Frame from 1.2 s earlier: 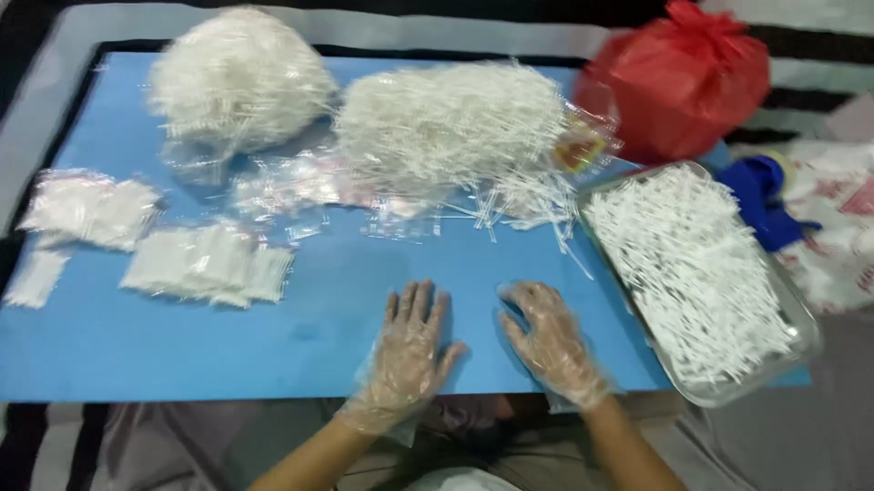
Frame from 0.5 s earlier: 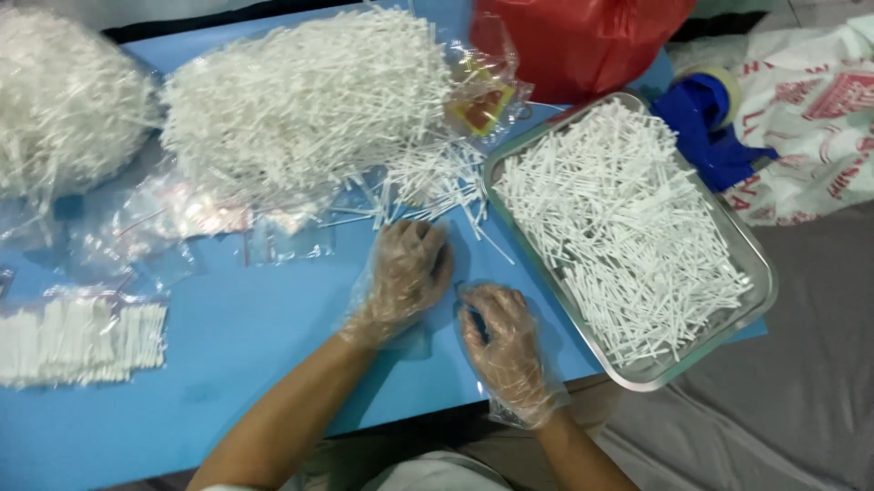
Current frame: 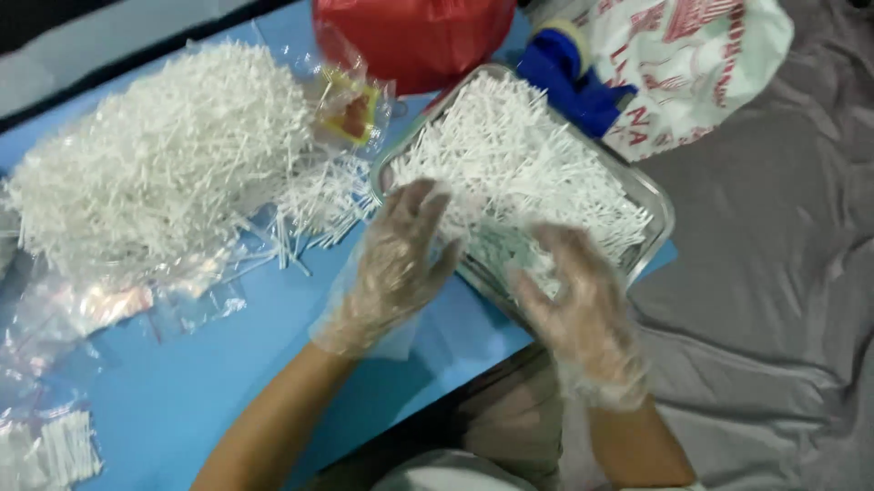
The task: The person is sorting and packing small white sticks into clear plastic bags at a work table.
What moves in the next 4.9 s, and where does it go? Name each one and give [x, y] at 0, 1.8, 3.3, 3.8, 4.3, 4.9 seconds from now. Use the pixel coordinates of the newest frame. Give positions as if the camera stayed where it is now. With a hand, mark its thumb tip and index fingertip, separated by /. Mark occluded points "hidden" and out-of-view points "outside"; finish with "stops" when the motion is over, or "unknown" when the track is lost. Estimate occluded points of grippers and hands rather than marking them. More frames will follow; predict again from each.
handful of white cotton swabs: hidden [591, 124] [388, 291] [400, 291] [386, 306] [367, 288]
left hand: [456, 243]/[451, 188] [561, 122]/[571, 82] [395, 331]/[359, 253] [385, 297]/[370, 251] [339, 331]/[327, 255] [356, 332]/[343, 260]
right hand: [501, 274]/[525, 229] [574, 158]/[638, 79] [385, 314]/[370, 274] [374, 329]/[381, 273] [414, 342]/[401, 285] [432, 252]/[412, 230]

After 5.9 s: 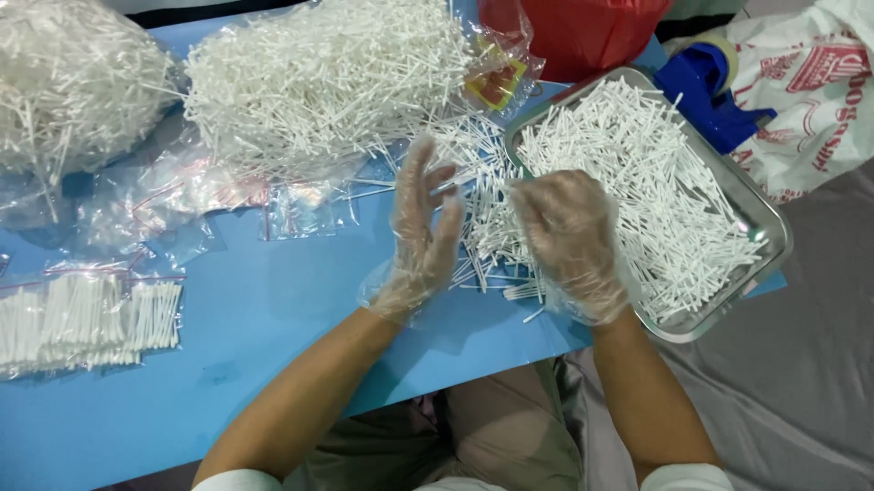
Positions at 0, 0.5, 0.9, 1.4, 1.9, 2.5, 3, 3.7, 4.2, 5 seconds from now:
small bunch of white cotton swabs: hidden [479, 210] [454, 226] [400, 234] [412, 236] [417, 232] [414, 235] [431, 246] [415, 235] [382, 264]
left hand: [461, 206]/[434, 140] [483, 202]/[495, 212] [451, 225]/[452, 227] [392, 214]/[409, 235] [404, 229]/[419, 244] [426, 237]/[433, 241] [416, 232]/[427, 236] [433, 243]/[444, 247] [419, 226]/[428, 236] [384, 265]/[385, 287]
right hand: [514, 198]/[512, 202] [482, 224]/[481, 222] [461, 231]/[466, 235] [481, 253]/[486, 239] [495, 218]/[496, 213] [417, 255]/[418, 242] [415, 263]/[411, 248] [424, 231]/[425, 232] [419, 250]/[419, 254] [380, 280]/[385, 289]

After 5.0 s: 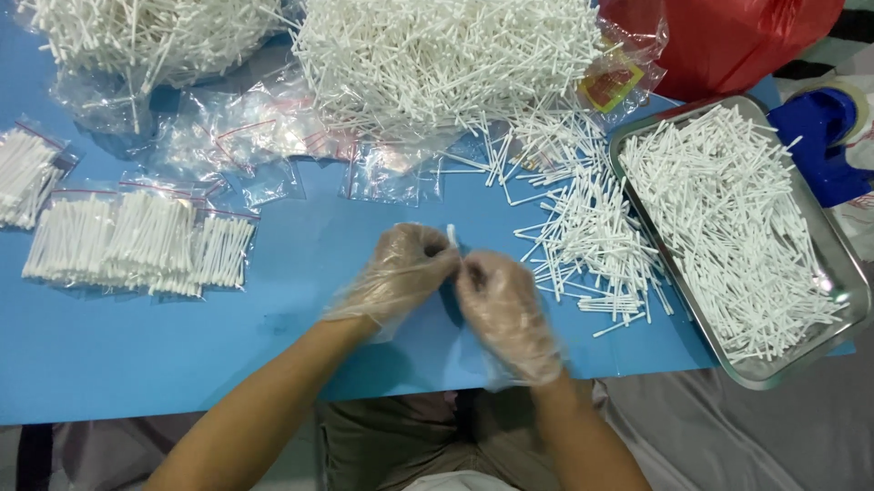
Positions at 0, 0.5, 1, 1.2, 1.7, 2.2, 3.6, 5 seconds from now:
small bunch of white cotton swabs: [455, 248] [432, 253] [429, 244] stops
small bunch of white cotton swabs: hidden hidden hidden hidden hidden [636, 224] [479, 235] [485, 248]
left hand: [463, 250]/[458, 273] [416, 245]/[421, 262] [458, 240]/[453, 253] [480, 261]/[474, 275] [488, 261]/[468, 275] [486, 258]/[470, 274] [495, 233]/[493, 255] [453, 224]/[456, 226]
right hand: [457, 265]/[457, 275] [443, 272]/[446, 271] [566, 276]/[569, 255] [594, 268]/[594, 238] [582, 252]/[579, 247] [627, 224]/[626, 220] [487, 253]/[486, 254] [481, 250]/[488, 262]

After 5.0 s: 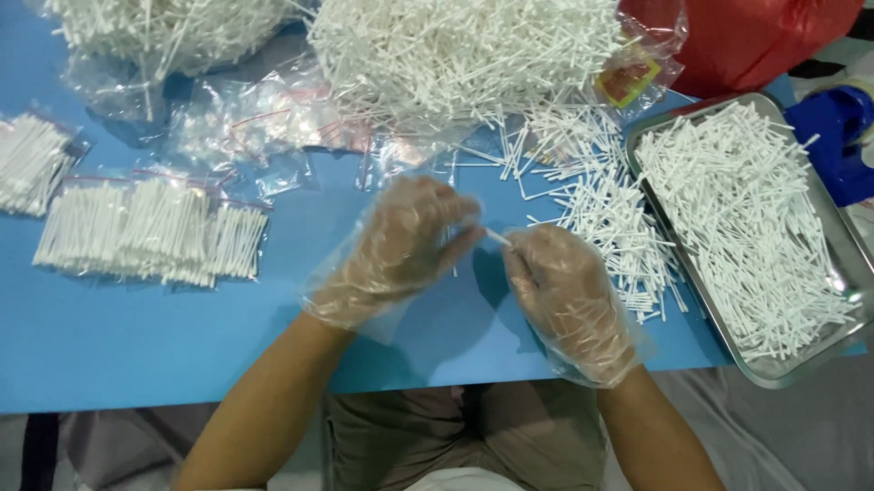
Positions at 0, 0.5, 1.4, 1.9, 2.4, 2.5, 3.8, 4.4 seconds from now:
small bunch of white cotton swabs: [503, 241] [470, 238] [460, 249] stops
small clear zip bag: [407, 160] [407, 160] [407, 160] [407, 160] [407, 160] [405, 166] [460, 157] [450, 165]
left hand: [472, 217]/[476, 219] [413, 203]/[410, 218] [454, 244]/[421, 251] [466, 269]/[412, 238] [386, 175]/[359, 174] [367, 163]/[351, 164] [477, 197]/[467, 143] [433, 155]/[431, 157]
right hand: [501, 244]/[507, 256] [480, 265]/[490, 287] [507, 253]/[500, 267] [535, 255]/[539, 245] [456, 214]/[457, 193] [440, 200]/[448, 189] [496, 165]/[490, 164] [467, 166]/[467, 176]

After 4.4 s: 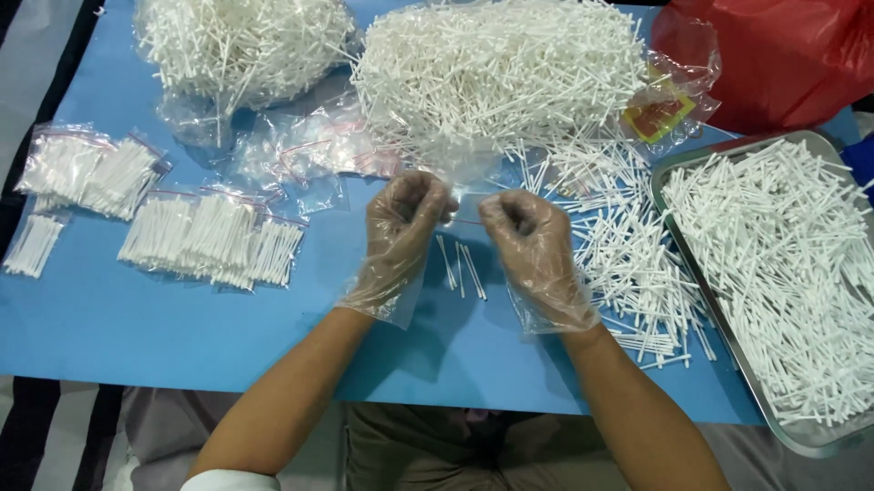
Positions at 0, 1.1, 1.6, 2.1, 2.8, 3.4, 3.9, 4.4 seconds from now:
small bunch of white cotton swabs: [451, 266] [451, 266] [451, 266] [451, 266] [451, 266] [451, 266] [434, 271] [436, 276]
small bunch of white cotton swabs: [474, 271] [474, 271] [474, 271] [474, 271] [474, 271] [474, 271] [447, 266] [452, 269]
small clear zip bag: [466, 196] [431, 214] [441, 212] [442, 214] [459, 216] [387, 185] [380, 188] [382, 190]
left hand: [446, 188]/[445, 189] [402, 166]/[447, 166] [426, 170]/[460, 174] [428, 173]/[459, 169] [467, 197]/[470, 171] [374, 153]/[384, 128] [367, 153]/[379, 127] [375, 155]/[387, 136]
right hand: [480, 199]/[481, 208] [441, 240]/[437, 222] [445, 239]/[446, 230] [442, 231]/[445, 226] [462, 226]/[474, 224] [440, 293]/[488, 268] [460, 276]/[460, 288] [448, 280]/[463, 274]

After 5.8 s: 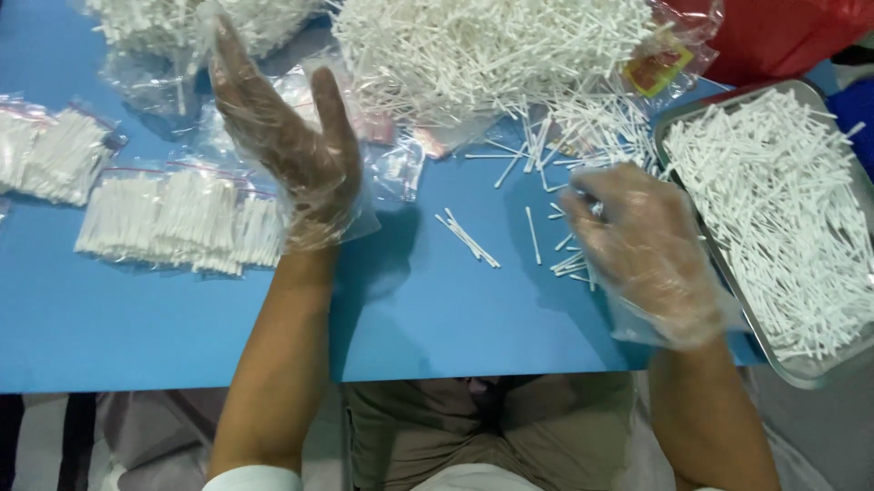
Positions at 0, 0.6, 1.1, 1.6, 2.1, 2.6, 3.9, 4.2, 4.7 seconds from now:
single white cotton swab: [533, 235] [537, 233] [531, 208] [508, 203] [511, 203] stops
small bunch of white cotton swabs: hidden hidden hidden hidden hidden [530, 216] [579, 198] [568, 201] [545, 204]
left hand: [323, 64]/[223, 29] [485, 159]/[485, 132] [540, 206]/[544, 205] [512, 188]/[516, 198] [514, 187]/[517, 200] [526, 197]/[527, 203] [520, 190]/[523, 203] stops
right hand: [578, 191]/[566, 193] [549, 253]/[563, 260] [532, 232]/[530, 248] [586, 234]/[596, 226] [588, 214]/[587, 215] [518, 207]/[522, 224] [573, 196]/[568, 207] [564, 187]/[560, 199] [547, 193]/[545, 201]

